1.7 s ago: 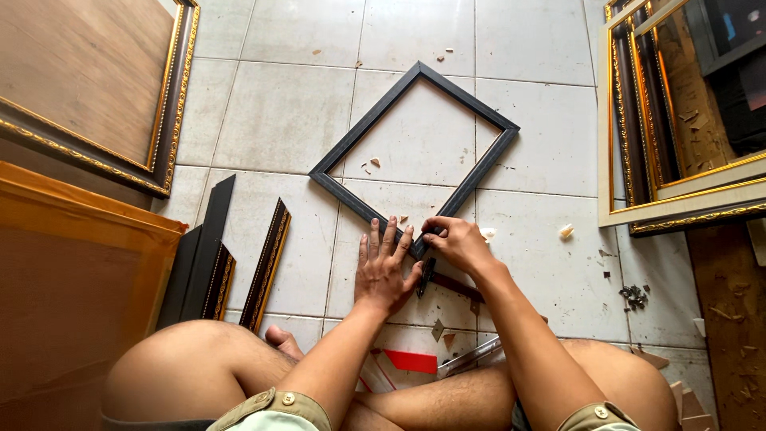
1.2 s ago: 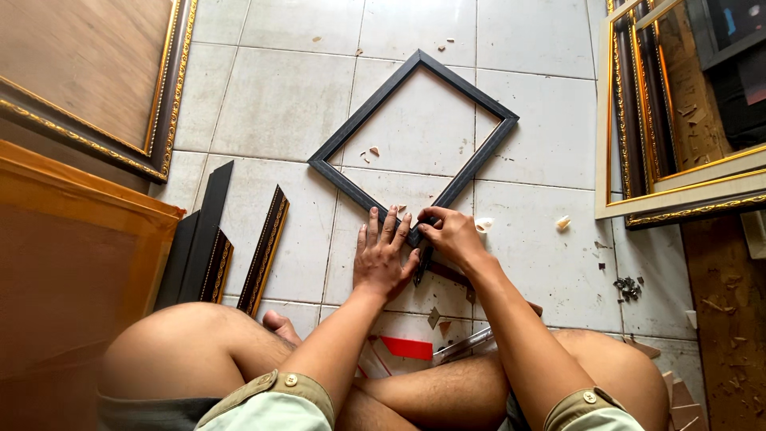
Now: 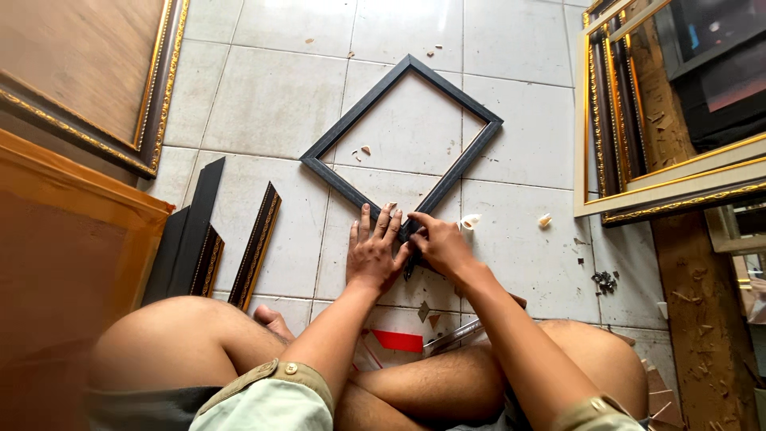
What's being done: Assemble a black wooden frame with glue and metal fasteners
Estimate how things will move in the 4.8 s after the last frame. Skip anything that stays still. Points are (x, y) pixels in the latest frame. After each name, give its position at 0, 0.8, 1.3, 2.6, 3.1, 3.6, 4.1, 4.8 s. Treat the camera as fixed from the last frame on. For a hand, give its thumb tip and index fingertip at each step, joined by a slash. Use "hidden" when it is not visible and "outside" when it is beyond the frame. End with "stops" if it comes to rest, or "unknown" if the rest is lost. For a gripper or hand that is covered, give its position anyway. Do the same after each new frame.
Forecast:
small white glue bottle: (469, 225) (431, 235) (425, 245) (423, 249) (435, 235) (481, 216) stops
right hand: (416, 233)/(410, 214) (424, 241)/(432, 235) (416, 248)/(420, 239) (418, 247)/(420, 255) (430, 235)/(435, 236) (474, 223)/(485, 208) (614, 258)/(615, 250) (593, 267)/(597, 266)

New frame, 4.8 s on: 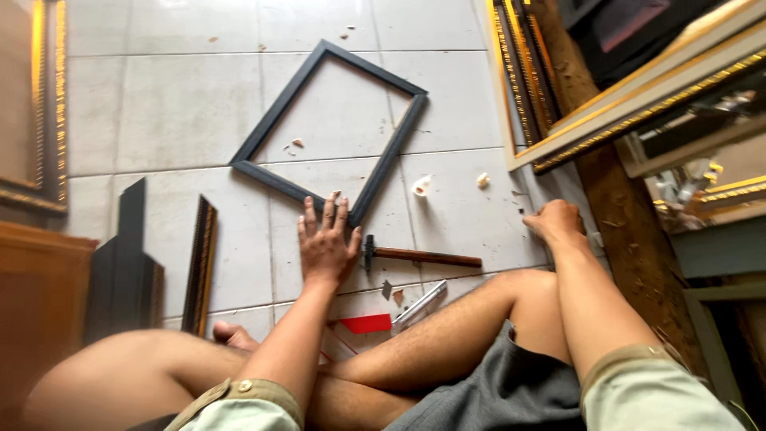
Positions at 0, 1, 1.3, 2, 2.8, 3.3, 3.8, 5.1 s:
hammer with wooden handle: (419, 256) (419, 256) (419, 256) (419, 256) (415, 246) (420, 282) (420, 259) (384, 230)
right hand: (532, 216)/(535, 213) (355, 218)/(350, 210) (359, 217)/(354, 210) (371, 211)/(367, 204) (388, 228)/(382, 223) (374, 261)/(388, 273) (389, 272)/(388, 262) (371, 228)/(361, 201)

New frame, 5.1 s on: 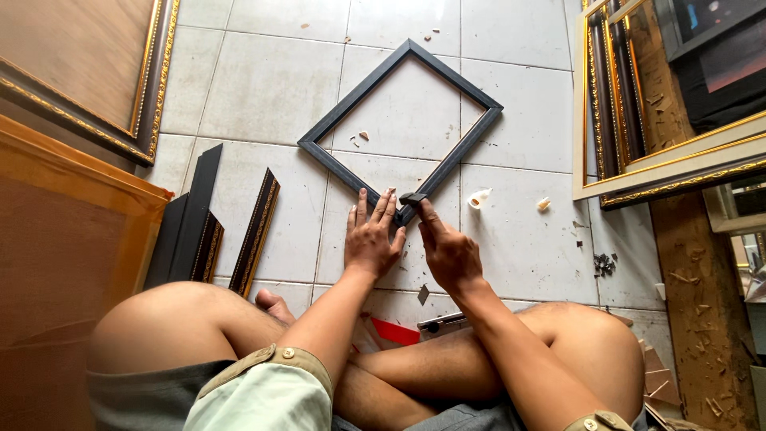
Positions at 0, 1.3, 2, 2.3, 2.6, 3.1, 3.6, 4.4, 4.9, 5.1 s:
hammer with wooden handle: (436, 233) (436, 240) (472, 278) (472, 278) (472, 278) (472, 278) (472, 278) (472, 278) (471, 277) (449, 236)
small metal fastener: hidden hidden hidden hidden hidden (499, 209) (410, 204) (405, 208) hidden hidden
right hand: (424, 228)/(420, 200) (418, 227)/(414, 209) (582, 237)/(582, 233) (595, 258)/(603, 251) (595, 253)/(597, 249) (499, 218)/(505, 206) (414, 203)/(413, 198) (408, 209)/(405, 203) (440, 272)/(437, 259) (432, 228)/(427, 213)

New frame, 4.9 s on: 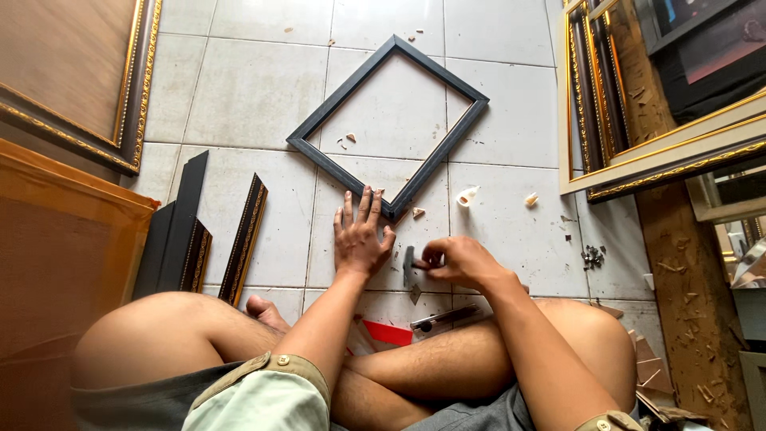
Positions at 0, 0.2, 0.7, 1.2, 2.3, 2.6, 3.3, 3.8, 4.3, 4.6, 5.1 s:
black wooden picture frame with cream and gold front: (389, 126) (387, 125) (389, 124) (390, 125) (384, 122) (360, 121) outside (754, 33) (756, 84) (754, 88) (715, 107)
hammer with wooden handle: (461, 275) (437, 235) (428, 240) (427, 241) (461, 272) stops
left hand: (386, 229)/(379, 191) (384, 230)/(379, 190) (383, 228)/(382, 192) (384, 228)/(382, 191) (401, 196)/(397, 172) (274, 171)/(304, 154) (344, 22)/(329, 47) (562, 40)/(548, 1) (605, 175)/(597, 145) (548, 163)/(549, 134) (118, 265)/(129, 266)
right hand: (430, 272)/(427, 259) (420, 228)/(415, 214) (409, 227)/(404, 202) (408, 225)/(405, 204) (419, 238)/(417, 233) (453, 190)/(412, 201) (535, 86)/(564, 94) (670, 146)/(652, 176) (678, 162)/(671, 196) (676, 170)/(692, 184) (333, 254)/(326, 262)

